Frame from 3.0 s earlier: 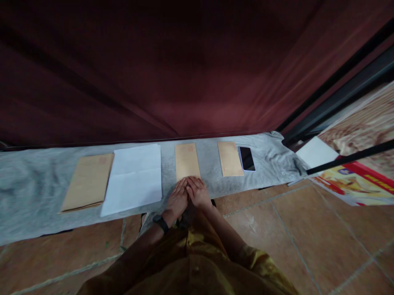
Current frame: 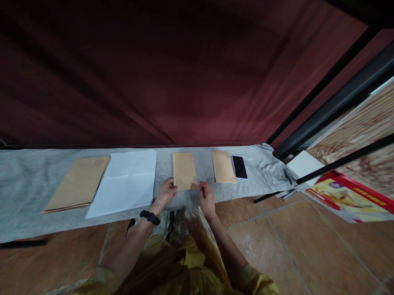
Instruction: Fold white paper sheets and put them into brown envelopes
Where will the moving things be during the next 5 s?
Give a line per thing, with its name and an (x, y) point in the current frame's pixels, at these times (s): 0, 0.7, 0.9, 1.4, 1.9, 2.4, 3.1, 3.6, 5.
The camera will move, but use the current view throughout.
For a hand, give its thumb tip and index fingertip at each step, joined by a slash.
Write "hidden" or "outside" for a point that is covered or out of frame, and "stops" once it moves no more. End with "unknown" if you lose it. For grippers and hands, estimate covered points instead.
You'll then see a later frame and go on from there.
brown envelope: (184, 170) (184, 171) (184, 170) (183, 171) (184, 170) (183, 171) (183, 171) (183, 169) (195, 165)
left hand: (179, 187)/(178, 184) (189, 197)/(188, 187) (187, 201)/(183, 188) (196, 190)/(196, 180) (186, 185)/(184, 174) (183, 197)/(184, 186) (183, 201)/(180, 188) (183, 201)/(179, 188) (197, 185)/(196, 183)
right hand: (200, 190)/(198, 184) (187, 199)/(185, 188) (191, 199)/(189, 188) (194, 199)/(193, 189) (194, 198)/(192, 188) (194, 199)/(193, 188) (194, 192)/(193, 184) (194, 183)/(194, 182) (203, 184)/(206, 189)

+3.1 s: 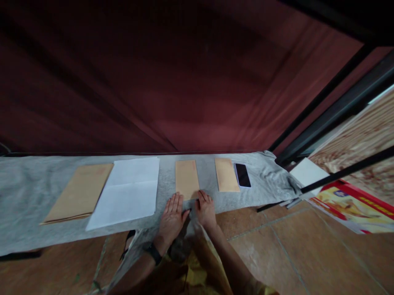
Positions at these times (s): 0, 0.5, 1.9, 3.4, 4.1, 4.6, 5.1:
brown envelope: (187, 179) (188, 178) (208, 175) (236, 172) (236, 174) (234, 174) (227, 175)
left hand: (187, 211)/(183, 197) (187, 211)/(183, 197) (201, 195)/(200, 192) (199, 203)/(198, 202) (200, 205)/(199, 203) (199, 206)/(198, 204) (166, 206)/(162, 195)
right hand: (198, 201)/(196, 192) (198, 192)/(198, 191) (207, 194)/(211, 198) (232, 188)/(232, 192) (232, 189)/(231, 192) (232, 189)/(231, 192) (232, 191)/(231, 195)

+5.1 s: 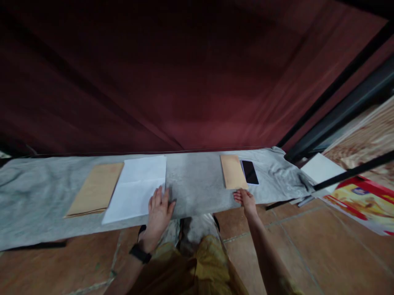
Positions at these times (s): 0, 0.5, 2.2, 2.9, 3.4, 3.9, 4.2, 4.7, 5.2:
white paper sheet: (138, 186) (141, 187) (194, 186) (193, 164) (196, 168) (194, 184) stops
left hand: (174, 202)/(170, 191) (167, 210)/(160, 202) (179, 184)/(175, 178) (178, 168)/(177, 166) (179, 181)/(185, 175) (169, 202)/(184, 195) (202, 203)/(208, 195) (183, 217)/(188, 202) (178, 214)/(186, 206)

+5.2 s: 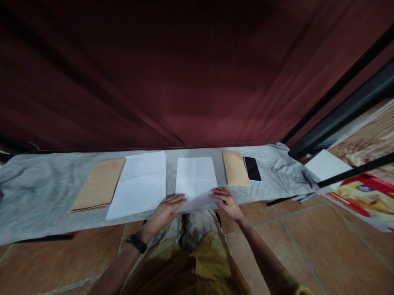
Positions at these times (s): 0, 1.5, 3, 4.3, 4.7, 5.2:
left hand: (179, 210)/(188, 202) (180, 190)/(178, 194) (179, 189)/(176, 195) (178, 186)/(178, 191) (178, 183)/(177, 188) (178, 183)/(177, 186)
right hand: (216, 201)/(211, 197) (216, 188)/(216, 192) (217, 184)/(216, 188) (215, 180)/(217, 184) stops

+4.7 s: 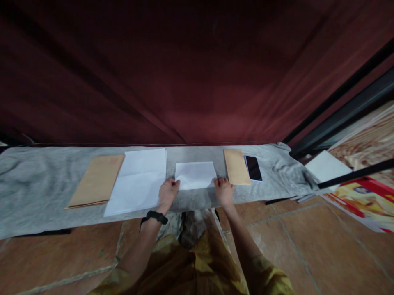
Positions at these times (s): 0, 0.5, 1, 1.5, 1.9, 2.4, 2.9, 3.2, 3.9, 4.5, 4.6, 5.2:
left hand: (178, 181)/(177, 186) (179, 181)/(177, 183) (179, 181)/(177, 184) (179, 181)/(177, 184) (197, 181)/(197, 173) (195, 183)/(193, 173) (194, 185)/(194, 175) (196, 185)/(195, 175) (198, 179)/(196, 169) (196, 177)/(193, 167) (195, 177)/(191, 168) (192, 186)/(191, 175)
right hand: (216, 180)/(217, 184) (216, 181)/(217, 184) (215, 181)/(218, 182) (199, 184)/(200, 175) (199, 186)/(199, 175) (200, 186)/(200, 176) (195, 176)/(193, 170) (198, 177)/(198, 169) (202, 177)/(204, 168) stops

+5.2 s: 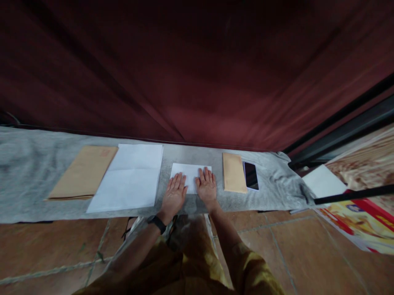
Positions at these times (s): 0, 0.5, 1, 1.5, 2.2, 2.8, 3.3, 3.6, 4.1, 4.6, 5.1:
left hand: (186, 188)/(186, 177) (192, 198)/(195, 187) (192, 199)/(194, 187) (192, 199)/(194, 187) (193, 199)/(194, 187) (193, 200)/(194, 187) (193, 200)/(194, 187) (192, 199)/(194, 187) (190, 198)/(192, 186) (192, 202)/(194, 190) (193, 205)/(198, 194)
right hand: (197, 179)/(200, 170) (197, 179)/(200, 170) (200, 182)/(203, 173) (203, 186)/(208, 176) (199, 190)/(201, 179) (201, 177)/(202, 169) (198, 170)/(199, 164) (197, 169)/(199, 165) (203, 171)/(203, 169) unknown

